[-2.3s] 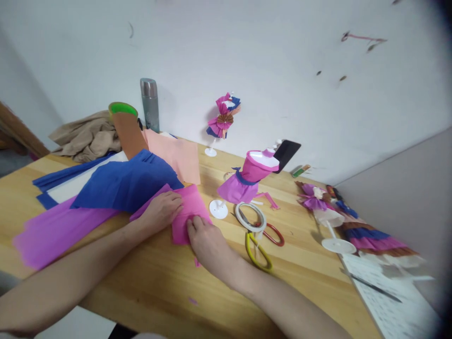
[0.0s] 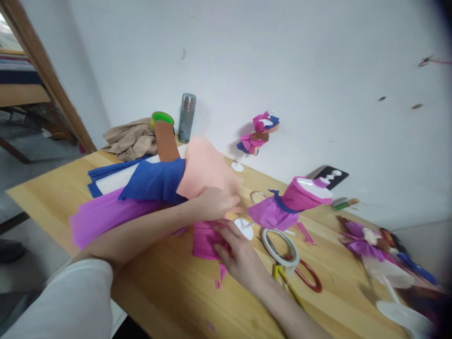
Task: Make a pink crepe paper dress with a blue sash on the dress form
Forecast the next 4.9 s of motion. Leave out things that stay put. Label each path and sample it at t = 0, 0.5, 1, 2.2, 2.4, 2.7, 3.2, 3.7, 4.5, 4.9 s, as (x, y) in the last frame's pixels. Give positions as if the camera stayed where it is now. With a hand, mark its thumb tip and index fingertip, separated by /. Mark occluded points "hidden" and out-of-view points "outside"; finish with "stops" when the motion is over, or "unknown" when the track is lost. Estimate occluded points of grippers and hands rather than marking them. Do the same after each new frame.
peach crepe paper sheet: (208, 172) (220, 189) stops
pleated blue crepe paper piece: (155, 181) (155, 181) (155, 181) (174, 193) (172, 190) (172, 162) (208, 224) (200, 217) (216, 236) (217, 270)
pink crepe paper piece: (205, 241) (205, 241) (205, 241) (205, 238) (214, 221) (216, 219) hidden hidden hidden (211, 226)
left hand: (237, 210)/(237, 201) (214, 169)/(205, 171) (161, 166)/(160, 156) (191, 178)/(184, 169) (180, 171)/(181, 168) (167, 132)/(166, 126) (234, 210)/(247, 201) (179, 179)/(170, 177) (205, 201)/(202, 194) (219, 249)/(222, 256)
right hand: (221, 242)/(210, 227) (217, 246)/(205, 241) (213, 252)/(200, 249) (208, 255)/(198, 245) (212, 250)/(204, 225) (212, 247)/(204, 227) (244, 243)/(218, 217) (217, 240)/(218, 234) (224, 239)/(223, 227) (214, 246)/(209, 227)

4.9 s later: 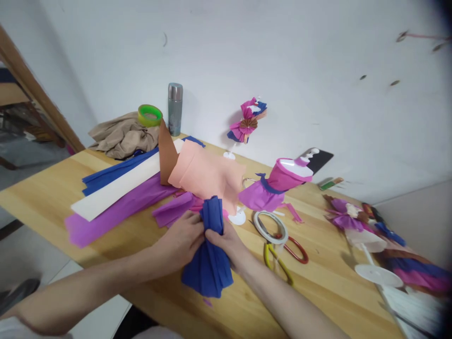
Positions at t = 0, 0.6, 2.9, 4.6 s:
pleated blue crepe paper piece: (210, 252) (218, 256) (170, 222) (170, 222)
small purple crepe paper piece: (172, 210) (184, 201) (180, 196) (180, 196)
long cream crepe paper strip: (121, 187) (121, 187) (154, 164) (153, 161)
long blue crepe paper strip: (117, 172) (117, 172) (104, 178) (105, 174)
left hand: (210, 234)/(214, 240) (178, 196)/(178, 197) (155, 165)/(151, 165) (150, 168)/(146, 162)
right hand: (205, 231)/(201, 215) (200, 244)/(198, 233) (204, 234)/(195, 234) (204, 230)/(198, 219)

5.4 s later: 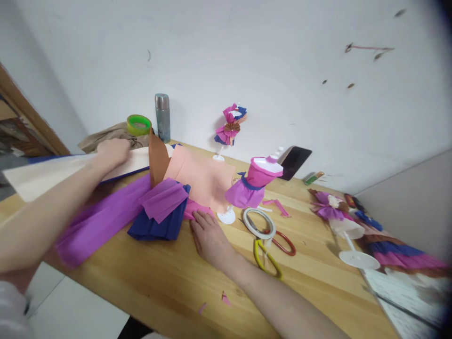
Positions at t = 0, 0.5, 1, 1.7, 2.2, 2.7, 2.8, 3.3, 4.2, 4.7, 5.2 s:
long cream crepe paper strip: (81, 168) hidden hidden (134, 169) (146, 166) (143, 167) (144, 167) (141, 165) (188, 177) (222, 206) (231, 206)
long blue crepe paper strip: (124, 175) hidden hidden (152, 172) (164, 166) stops
long purple crepe paper strip: (106, 218) (106, 218) (106, 218) (106, 218) (106, 218) (106, 218) (106, 218) (106, 218) (106, 218) (106, 218) (114, 231)
right hand: (196, 233)/(190, 221) (196, 232)/(190, 222) (196, 233)/(190, 222) (196, 233)/(189, 222) (195, 233)/(190, 221) (196, 234)/(190, 221) (196, 233)/(190, 221) (196, 234)/(189, 221) (193, 305)/(180, 220) (215, 249)/(209, 221) (223, 236)/(225, 223)

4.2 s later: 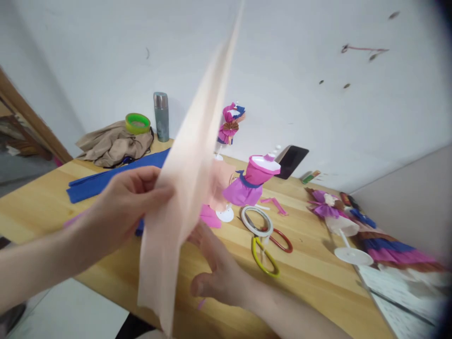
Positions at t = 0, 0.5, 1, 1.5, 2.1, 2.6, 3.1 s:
long cream crepe paper strip: (187, 174) (221, 203) (230, 203) (230, 202) (233, 195) stops
long blue crepe paper strip: (120, 175) (120, 175) (120, 175) (120, 175) (166, 143) (145, 157) hidden
brown crepe paper piece: (171, 170) (171, 170) (171, 170) (173, 169) (163, 155) (153, 166) (147, 167)
long purple crepe paper strip: (73, 221) (73, 221) (113, 229) (110, 221) stops
left hand: (179, 189)/(177, 192) (212, 221)/(198, 232) (167, 177)/(162, 180) (171, 175)/(167, 173) (163, 160)/(159, 158) (146, 166)/(143, 161) unknown
right hand: (192, 299)/(179, 218) (214, 245)/(208, 218) (221, 233)/(224, 220) (219, 234)/(222, 225) (219, 236)/(219, 228) (216, 238)/(218, 230) (215, 242)/(214, 231)

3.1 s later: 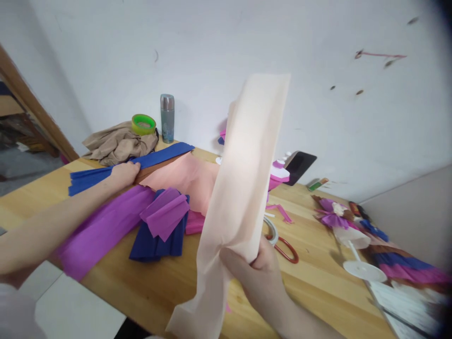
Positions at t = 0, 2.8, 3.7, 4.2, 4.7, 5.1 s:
pleated blue crepe paper piece: (155, 244) hidden (169, 169) stops
small purple crepe paper piece: (165, 212) hidden (177, 156) stops
long cream crepe paper strip: (237, 202) (318, 164) (283, 164) (185, 221) (181, 217) (201, 249)
right hand: (218, 250)/(218, 239) (254, 238)/(252, 232) (241, 230)/(240, 225) (182, 263)/(185, 213) (215, 267)/(209, 230) (253, 287)/(268, 299)

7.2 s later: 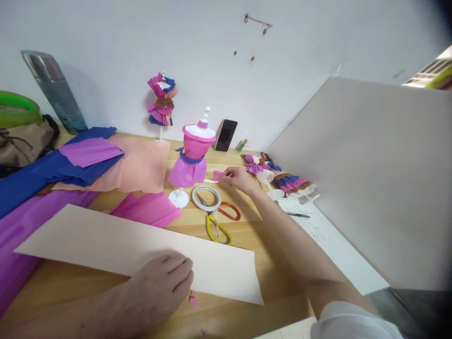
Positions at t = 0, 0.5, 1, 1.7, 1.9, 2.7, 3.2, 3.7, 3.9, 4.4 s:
thin pink paper scraps: (219, 175) (230, 173) (221, 178) (194, 220) (190, 219) (195, 223) (192, 221) (195, 223) (195, 216) (190, 216)
right hand: (220, 177)/(221, 180) (230, 174)/(232, 177) (219, 179)/(224, 184) (198, 222)/(207, 230) (196, 228)/(190, 217) (195, 218)/(203, 230) (190, 238)/(198, 226) (193, 225)/(195, 225) (194, 215)/(195, 221) (193, 218)/(195, 222)

